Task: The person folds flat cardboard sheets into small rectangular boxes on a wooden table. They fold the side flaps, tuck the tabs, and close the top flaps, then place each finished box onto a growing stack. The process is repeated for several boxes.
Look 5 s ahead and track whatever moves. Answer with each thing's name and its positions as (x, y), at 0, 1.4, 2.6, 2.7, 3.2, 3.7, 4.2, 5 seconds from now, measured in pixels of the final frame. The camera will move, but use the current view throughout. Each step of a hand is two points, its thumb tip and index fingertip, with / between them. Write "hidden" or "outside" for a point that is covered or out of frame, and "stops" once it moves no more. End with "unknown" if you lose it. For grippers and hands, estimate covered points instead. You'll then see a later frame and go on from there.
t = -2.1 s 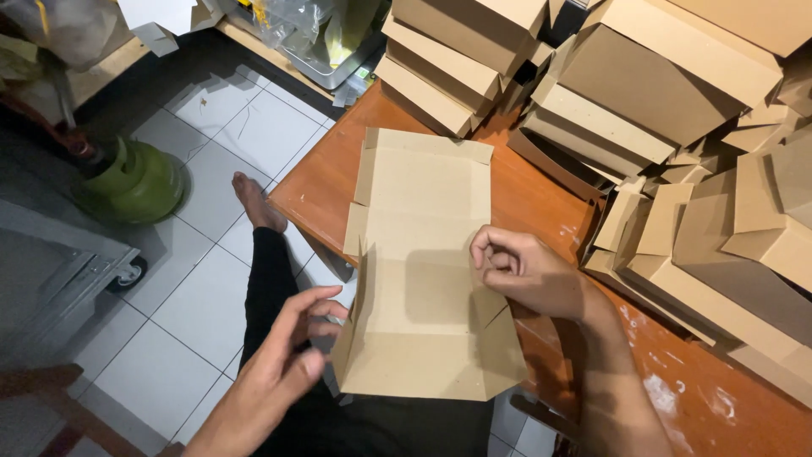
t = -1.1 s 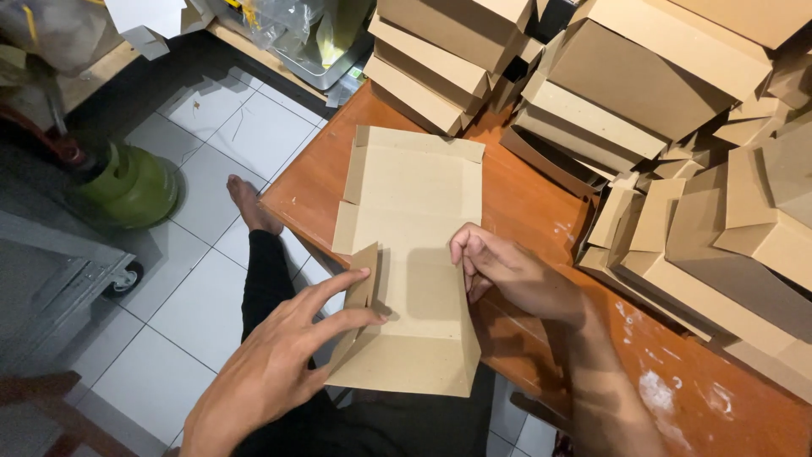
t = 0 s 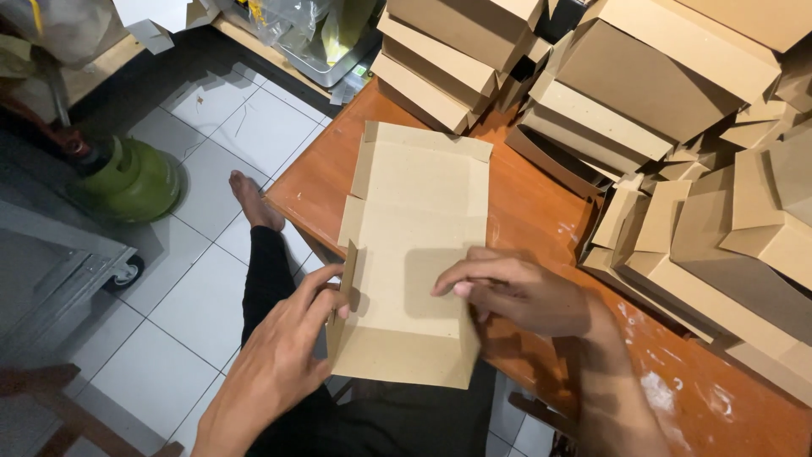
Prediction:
brown cardboard box folded from a flat sheet: (414, 258) (414, 254) (405, 237) (401, 247) (398, 262) (396, 237) (431, 237) (443, 203)
left hand: (346, 354)/(338, 325) (401, 371)/(451, 364) (367, 280)/(342, 222) (350, 283)/(321, 225) (359, 314)/(325, 253) (345, 280)/(325, 237) (372, 220)/(383, 193) (414, 230)/(384, 129)
right hand: (461, 291)/(439, 296) (455, 266)/(446, 265) (451, 295)/(460, 282) (457, 306)/(464, 291) (462, 311)/(470, 291) (464, 244)/(486, 225) (467, 223)/(499, 162) (501, 202)/(502, 168)

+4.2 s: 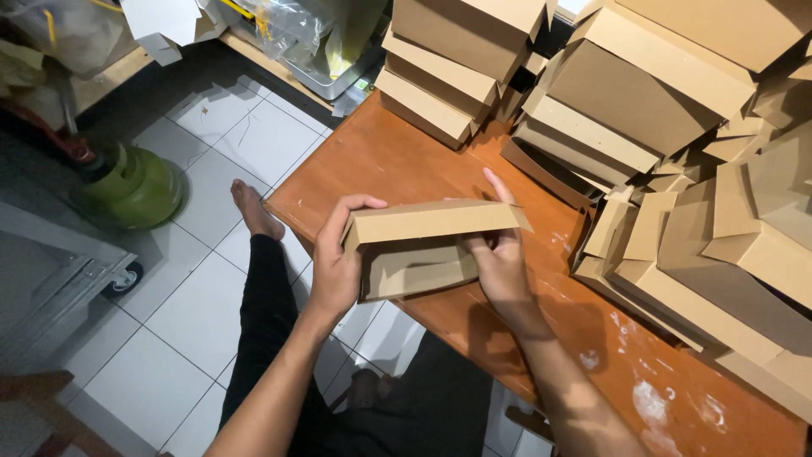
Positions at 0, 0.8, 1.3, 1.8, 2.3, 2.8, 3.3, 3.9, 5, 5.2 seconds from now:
brown cardboard box folded from a flat sheet: (425, 244) (437, 211) (428, 207) (415, 196) (424, 195) (425, 193) (427, 190) (432, 183) (456, 202) (446, 198)
left hand: (368, 226)/(379, 200) (408, 236)/(380, 140) (399, 220)/(374, 145) (391, 210)/(375, 154) (406, 231)/(383, 154) (406, 227)/(382, 154) (398, 220)/(382, 157) (393, 218)/(375, 137) (412, 239)/(397, 159) (410, 237)/(390, 156)
right hand: (460, 231)/(490, 172) (492, 210)/(494, 178) (491, 218)/(486, 183) (480, 224)/(470, 184) (458, 224)/(490, 166) (447, 230)/(493, 169) (460, 223)/(494, 174) (468, 219)/(493, 168) (513, 208)/(512, 195) (504, 206)/(503, 193)

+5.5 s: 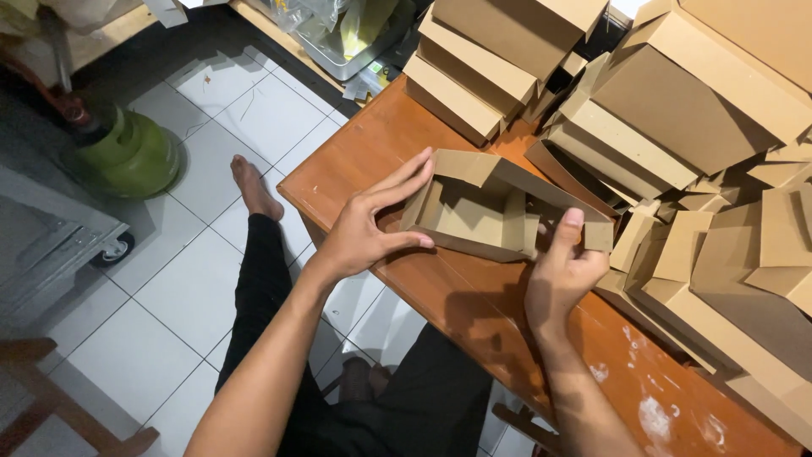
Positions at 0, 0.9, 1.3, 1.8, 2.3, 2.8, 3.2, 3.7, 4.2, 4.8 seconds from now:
brown cardboard box folded from a flat sheet: (495, 206) (504, 203) (474, 197) (471, 202) (469, 194) (464, 191) (448, 178) (448, 172) (465, 175) (471, 183)
left hand: (438, 253)/(436, 168) (421, 251)/(422, 184) (429, 232)/(392, 126) (432, 231)/(413, 137) (426, 218)/(395, 132) (415, 218)/(403, 141) (403, 203)/(393, 147) (381, 205)/(394, 134) (406, 195)/(409, 148) (419, 211)/(419, 168)
right hand: (569, 218)/(557, 218) (582, 215)/(564, 232) (551, 210)/(556, 180) (546, 216)/(551, 183) (535, 226)/(542, 185) (513, 227)/(530, 198) (492, 245)/(510, 194) (492, 223)/(507, 189) (528, 210)/(515, 180) (476, 227)/(519, 182)

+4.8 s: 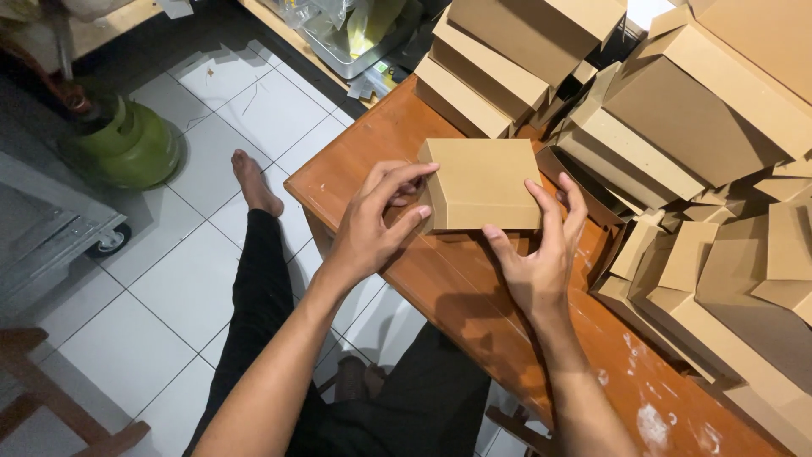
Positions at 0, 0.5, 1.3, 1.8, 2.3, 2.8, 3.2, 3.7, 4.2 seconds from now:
brown cardboard box folded from a flat sheet: (482, 185) (497, 207) (499, 214) (489, 208) (468, 183) (459, 171) stops
left hand: (428, 211)/(431, 168) (454, 257)/(438, 217) (462, 269)/(445, 242) (461, 269)/(443, 215) (406, 229)/(430, 155) (417, 208)/(419, 145) (411, 185)/(403, 141) (414, 194)/(413, 148) (422, 201)/(413, 142)
right hand: (485, 230)/(529, 186) (495, 230)/(526, 207) (542, 250)/(537, 214) (524, 243)/(523, 208) (471, 236)/(498, 202) (500, 226)/(526, 196) (496, 236)/(509, 219) (509, 233)/(518, 234) (507, 232)/(517, 225)

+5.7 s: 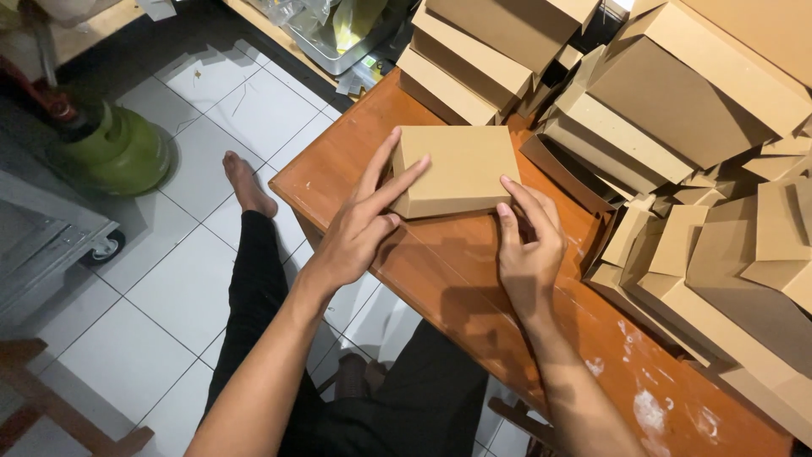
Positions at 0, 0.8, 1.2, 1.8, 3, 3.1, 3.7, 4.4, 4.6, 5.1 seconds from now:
brown cardboard box folded from a flat sheet: (454, 171) (461, 183) (458, 183) (461, 184) (444, 167) (444, 168) (445, 177) (443, 189) (436, 199) (449, 197)
left hand: (397, 216)/(426, 158) (432, 238)/(452, 215) (425, 241)/(452, 205) (436, 239)/(452, 205) (380, 180)/(396, 140) (380, 180)/(393, 136) (383, 176)/(386, 164) (443, 258)/(433, 172) (421, 246)/(422, 167) (430, 264)/(445, 192)
right hand: (501, 208)/(504, 183) (428, 248)/(491, 178) (434, 253)/(489, 178) (438, 257)/(489, 185) (472, 221)/(490, 168) (471, 224)/(487, 178) (466, 264)/(483, 191) (450, 249)/(490, 189) (431, 266)/(485, 196) (457, 237)/(489, 205)

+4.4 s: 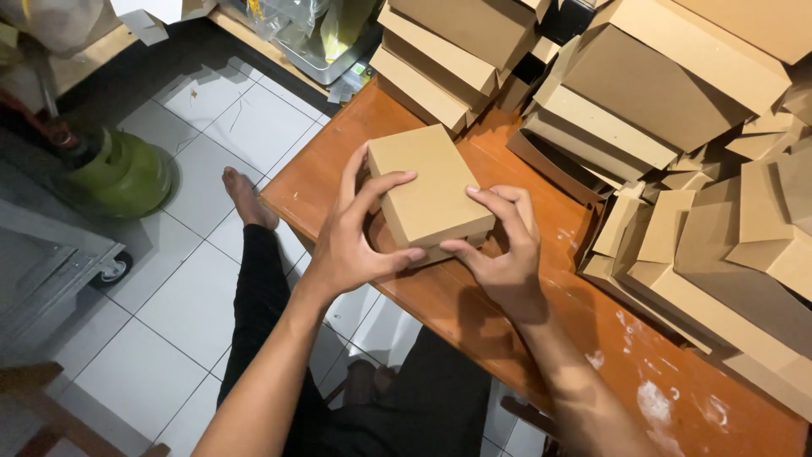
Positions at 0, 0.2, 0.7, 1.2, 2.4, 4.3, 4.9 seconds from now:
brown cardboard box folded from a flat sheet: (429, 190) (422, 201) (433, 199) (421, 196) outside stops
left hand: (427, 260)/(411, 175) (403, 250)/(400, 171) (411, 267)/(420, 195) (436, 283)/(414, 212) outside (402, 157)/(416, 107) (410, 160)/(421, 109)
right hand: (435, 250)/(470, 188) (416, 269)/(462, 196) (441, 238)/(467, 204) (447, 238)/(497, 177) (456, 239)/(471, 183) unknown

